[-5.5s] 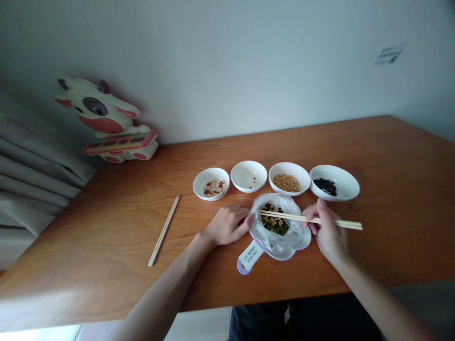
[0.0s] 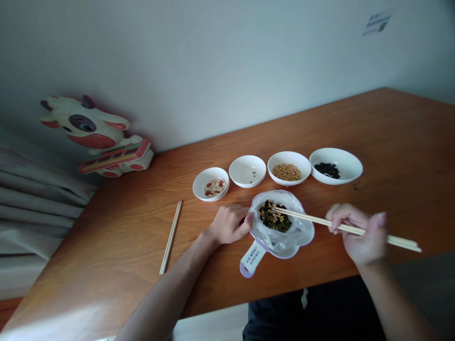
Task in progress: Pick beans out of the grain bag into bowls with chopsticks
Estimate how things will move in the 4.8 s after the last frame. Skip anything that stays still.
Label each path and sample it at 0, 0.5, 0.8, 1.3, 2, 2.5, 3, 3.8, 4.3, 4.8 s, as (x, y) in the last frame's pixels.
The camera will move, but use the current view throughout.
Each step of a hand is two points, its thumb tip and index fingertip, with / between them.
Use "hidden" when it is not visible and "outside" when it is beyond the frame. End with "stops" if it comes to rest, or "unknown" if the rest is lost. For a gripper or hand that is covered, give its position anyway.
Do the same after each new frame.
pair of wooden chopsticks: (342, 227) (342, 229) (341, 229) (331, 229) (329, 222) (326, 220) (323, 215) (324, 219) (324, 222) (326, 224)
right hand: (384, 214)/(336, 231) (382, 215)/(339, 234) (381, 217)/(337, 234) (343, 219)/(324, 233) (334, 209)/(319, 226) (327, 206)/(319, 225) (326, 197)/(318, 219) (339, 201)/(316, 221) (331, 209)/(316, 226) (338, 209)/(319, 228)

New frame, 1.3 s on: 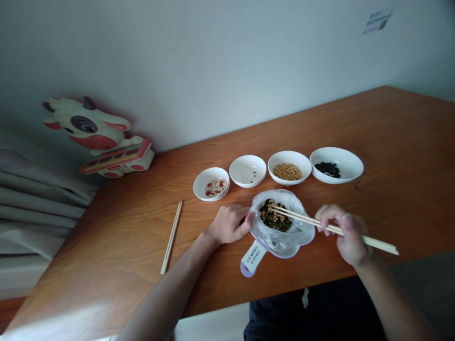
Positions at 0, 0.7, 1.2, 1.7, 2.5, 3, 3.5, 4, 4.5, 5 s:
pair of wooden chopsticks: (331, 228) (329, 222) (326, 220) (323, 214) (325, 219) (324, 222) (327, 224) (333, 226) (329, 226) (330, 230)
right hand: (343, 218)/(325, 232) (334, 208)/(319, 226) (327, 205)/(319, 225) (327, 196)/(318, 218) (339, 201)/(316, 221) (332, 209)/(317, 226) (339, 209)/(320, 227) (348, 208)/(325, 229) (346, 211)/(322, 231) (340, 218)/(323, 235)

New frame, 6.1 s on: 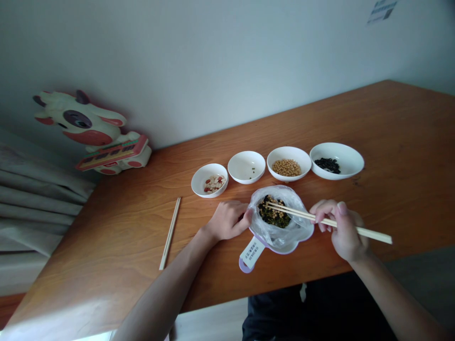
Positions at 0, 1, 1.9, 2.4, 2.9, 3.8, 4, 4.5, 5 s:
pair of wooden chopsticks: (327, 222) (331, 224) (327, 222) (327, 222) (336, 228) (342, 230) (355, 233) (373, 212) (358, 204)
right hand: (341, 207)/(318, 225) (353, 211)/(324, 229) (337, 209)/(319, 226) (338, 210)/(319, 225) (367, 216)/(327, 233) (379, 220)/(335, 235) (413, 232)/(348, 237) outside/(368, 218) (420, 207)/(354, 207)

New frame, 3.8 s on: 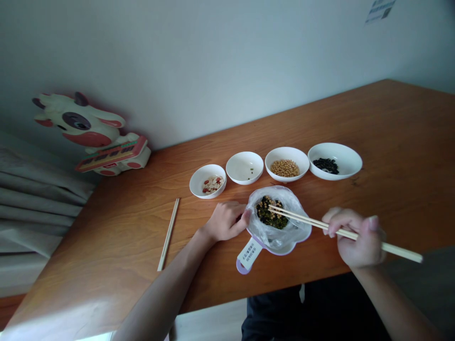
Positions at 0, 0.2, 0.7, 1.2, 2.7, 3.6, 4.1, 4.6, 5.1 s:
pair of wooden chopsticks: (339, 231) (351, 234) (370, 213) (355, 205) (328, 222) (331, 222) (367, 208) (355, 213) (322, 219)
right hand: (375, 220)/(332, 236) (409, 233)/(345, 238) outside/(365, 218) (417, 208)/(351, 207) (362, 212)/(322, 228) (365, 211)/(323, 229) outside/(370, 216) (430, 214)/(353, 217) (349, 207)/(316, 225)

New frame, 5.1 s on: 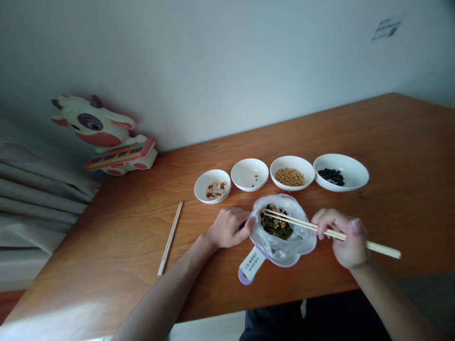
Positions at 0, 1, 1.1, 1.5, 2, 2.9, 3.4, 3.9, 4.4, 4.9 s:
pair of wooden chopsticks: (328, 232) (325, 233) (325, 233) (328, 234) (355, 231) (357, 237) (339, 236) (337, 235) (346, 237) (369, 223)
right hand: (357, 222)/(321, 237) (350, 225)/(316, 236) (351, 225)/(317, 237) (354, 224)/(318, 238) (418, 224)/(355, 236) (417, 238)/(349, 240) (376, 233)/(331, 240) (377, 229)/(329, 239) (396, 235)/(336, 242) (451, 234)/(365, 225)

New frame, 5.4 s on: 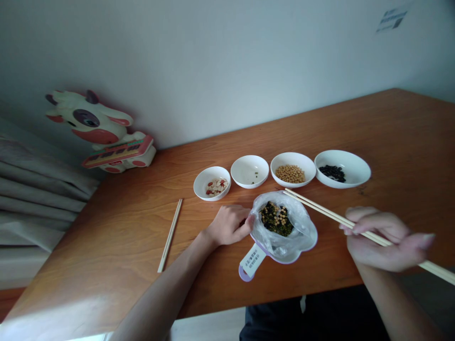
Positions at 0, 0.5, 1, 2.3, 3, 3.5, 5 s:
pair of wooden chopsticks: (364, 232) (351, 238) (336, 229) (334, 229) (335, 229) (336, 230) (375, 228)
right hand: (437, 240)/(355, 233) (403, 237)/(341, 241) (367, 221)/(327, 232) (366, 223)/(325, 233) (372, 225)/(326, 234) (373, 225)/(328, 235) outside/(364, 226)

